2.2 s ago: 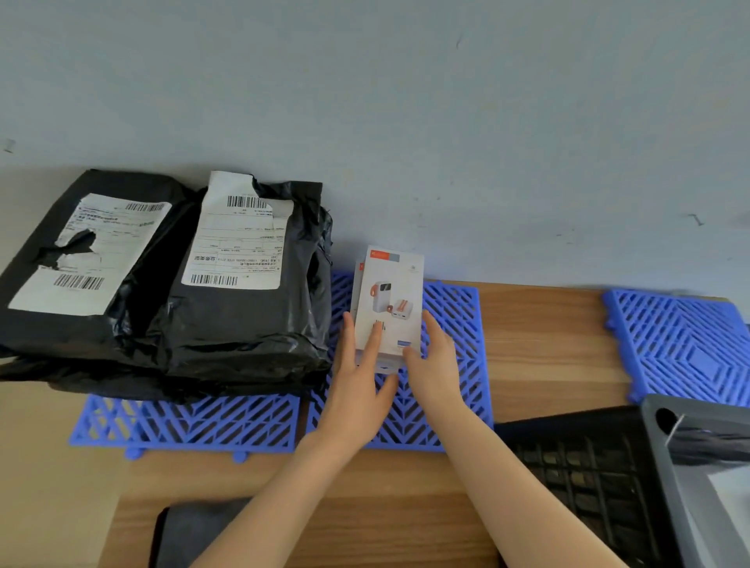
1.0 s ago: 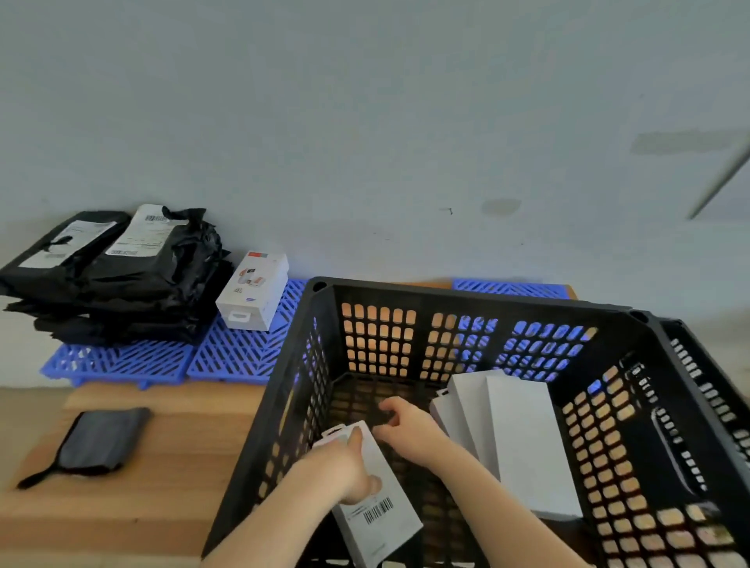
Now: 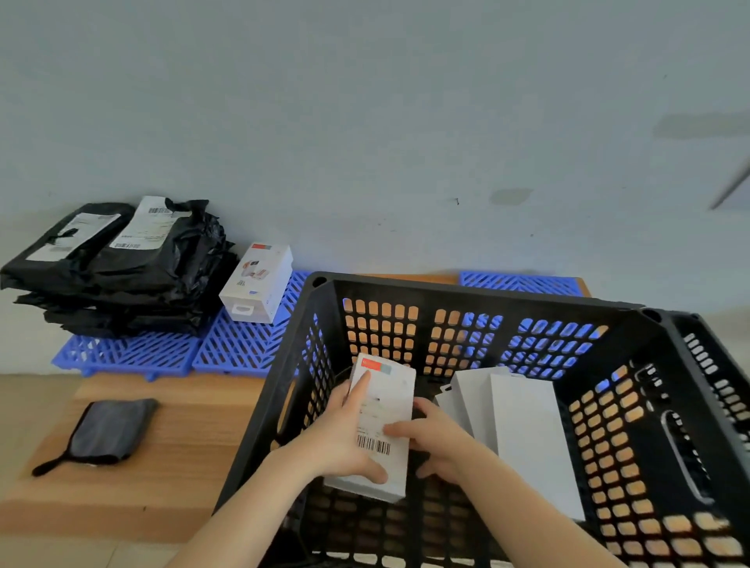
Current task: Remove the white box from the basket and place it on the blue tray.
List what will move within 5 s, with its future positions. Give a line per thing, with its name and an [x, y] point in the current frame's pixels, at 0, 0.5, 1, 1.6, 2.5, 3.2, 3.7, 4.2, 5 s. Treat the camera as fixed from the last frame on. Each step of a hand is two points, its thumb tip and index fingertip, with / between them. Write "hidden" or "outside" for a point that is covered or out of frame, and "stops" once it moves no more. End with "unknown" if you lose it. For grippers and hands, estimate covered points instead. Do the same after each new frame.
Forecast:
white box with barcode label: [375, 426] [335, 302] [222, 241] [237, 262] [247, 255] stops
black plastic basket: [486, 427] [486, 427] [486, 427] [486, 427] [486, 427] [486, 427] [478, 408] [481, 445] [385, 474]
left hand: [386, 473]/[365, 363] [330, 375]/[293, 288] [216, 303]/[201, 250] [222, 295]/[232, 270] [227, 299]/[205, 258] [293, 512]/[283, 409] outside/[334, 536] outside outside
right hand: [382, 434]/[397, 401] [357, 337]/[389, 280] [227, 278]/[265, 231] [235, 284]/[261, 261] [236, 267]/[252, 245] [342, 431]/[352, 381] outside/[457, 558] outside outside

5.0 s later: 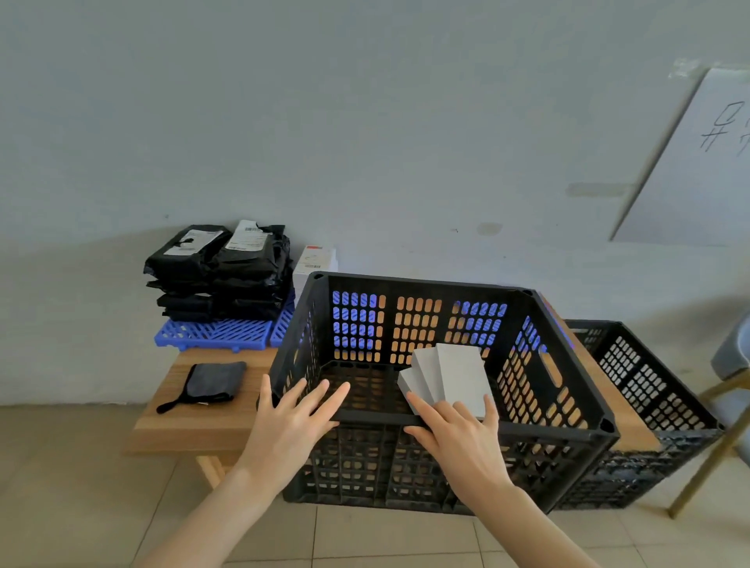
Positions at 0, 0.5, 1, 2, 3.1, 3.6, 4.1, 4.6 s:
black plastic basket: [431, 392] [389, 380] [385, 375] [344, 376] stops
plain white box: [463, 378] [463, 378] [463, 378] [428, 348] [432, 291] [630, 248] [656, 282] [553, 280]
left hand: [326, 431]/[334, 394] [278, 397]/[273, 399] [281, 382]/[278, 382] [403, 361]/[379, 333] [417, 310]/[401, 274] [600, 274]/[589, 235] [639, 293]/[627, 270] [559, 299]/[536, 278]
right hand: [415, 437]/[420, 402] [354, 403]/[359, 376] [350, 393]/[355, 369] [435, 351]/[443, 336] [433, 309]/[448, 277] [629, 272]/[640, 247] [670, 312]/[671, 280] [570, 295]/[570, 276]

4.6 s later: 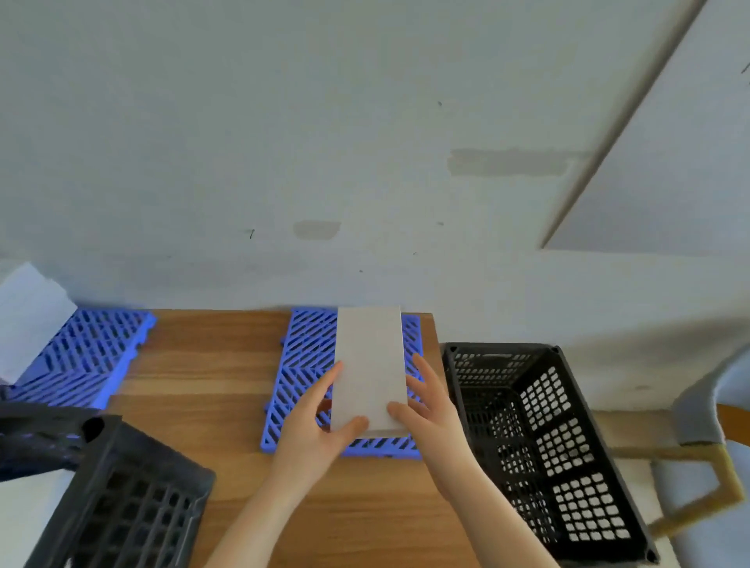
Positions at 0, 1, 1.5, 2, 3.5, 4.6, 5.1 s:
plain white box: [369, 370] [353, 352] [355, 377] stops
plain white box: [26, 515] [26, 515] [26, 515] [26, 515] outside [367, 390] [359, 348]
left hand: [364, 421]/[339, 363] [348, 381]/[330, 346] [306, 430]/[303, 388] outside outside [338, 431]/[326, 383] [343, 366]/[336, 339]
right hand: [392, 409]/[411, 357] [366, 375]/[381, 345] [346, 407]/[350, 375] outside outside [387, 440]/[413, 378] [371, 369]/[386, 336]

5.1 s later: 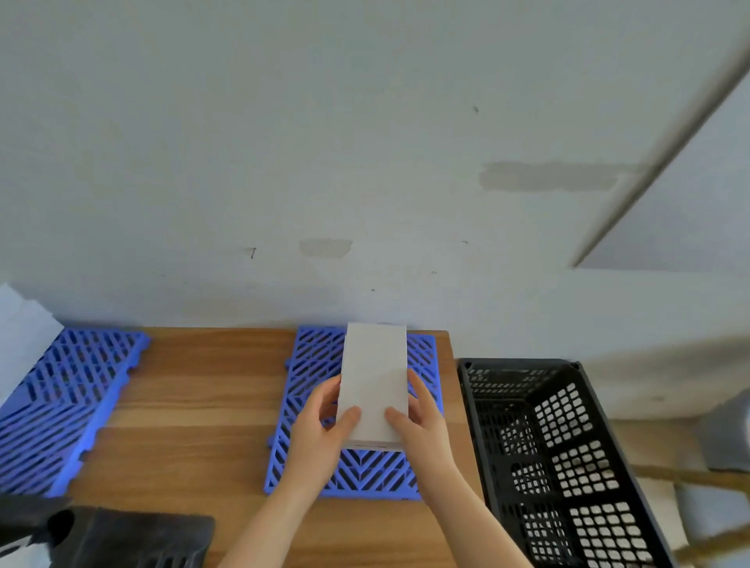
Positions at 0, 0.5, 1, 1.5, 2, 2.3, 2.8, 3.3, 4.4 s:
left hand: [357, 409]/[350, 378] [355, 399]/[342, 372] [337, 412]/[320, 395] [344, 407]/[328, 396] [302, 516]/[318, 510] outside outside outside outside
right hand: [389, 412]/[405, 371] [379, 399]/[397, 370] [397, 409]/[404, 395] [411, 396]/[412, 390] [389, 486]/[367, 486] outside outside outside/[45, 560] outside

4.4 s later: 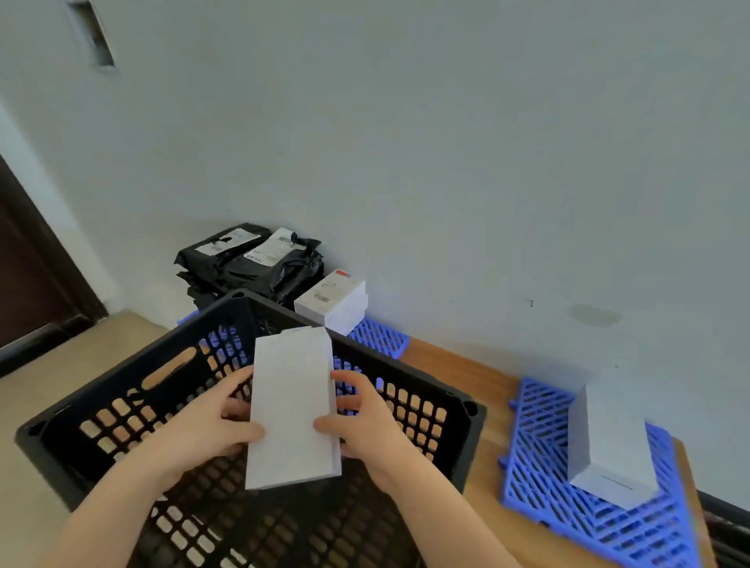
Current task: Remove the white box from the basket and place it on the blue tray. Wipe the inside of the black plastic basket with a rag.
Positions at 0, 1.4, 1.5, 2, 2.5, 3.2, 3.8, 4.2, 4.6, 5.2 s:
plain white box: [293, 408] [613, 437] [607, 439] [610, 431] [617, 420] stops
gray rag: hidden hidden hidden hidden hidden hidden hidden [162, 380] [162, 380] [187, 387]
left hand: [268, 435]/[264, 366] [635, 451]/[614, 414] [629, 449]/[609, 412] [631, 438]/[597, 398] [635, 467]/[640, 430] [288, 538]/[259, 484] [71, 525]/[111, 449] [14, 437]/[36, 383] [118, 373]/[122, 347] [187, 398]/[197, 375]
right hand: [312, 419]/[330, 372] [662, 455]/[672, 423] [655, 454]/[664, 427] [672, 443]/[701, 428] [653, 443]/[661, 420] [413, 498]/[444, 438] [203, 436]/[236, 380] [113, 364]/[137, 331] [110, 348]/[134, 343] [145, 340]/[152, 322]

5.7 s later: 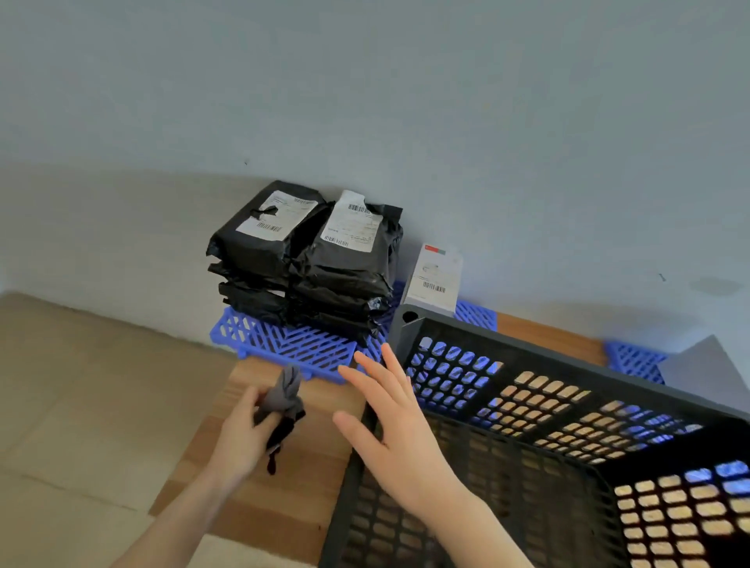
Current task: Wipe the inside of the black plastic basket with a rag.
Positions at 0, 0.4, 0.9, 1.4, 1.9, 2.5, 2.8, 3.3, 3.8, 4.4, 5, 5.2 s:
gray rag: [282, 406] [401, 406] [475, 475] [353, 524] [386, 329] [351, 545] [394, 365] [345, 546] outside [388, 329] [593, 369] [693, 400]
left hand: [280, 414]/[280, 402] [410, 433]/[393, 384] outside/[291, 549] outside/[258, 528] outside outside outside outside outside [416, 565]/[399, 471] [437, 400]/[434, 336] [444, 403]/[437, 338]
right hand: [338, 409]/[337, 365] [410, 548]/[411, 372] [477, 512]/[469, 442] outside/[318, 535] [390, 344]/[381, 306] outside/[310, 558] [391, 404]/[371, 354] outside/[318, 551] outside [387, 358]/[379, 307] [584, 389]/[600, 346] [681, 417]/[707, 379]

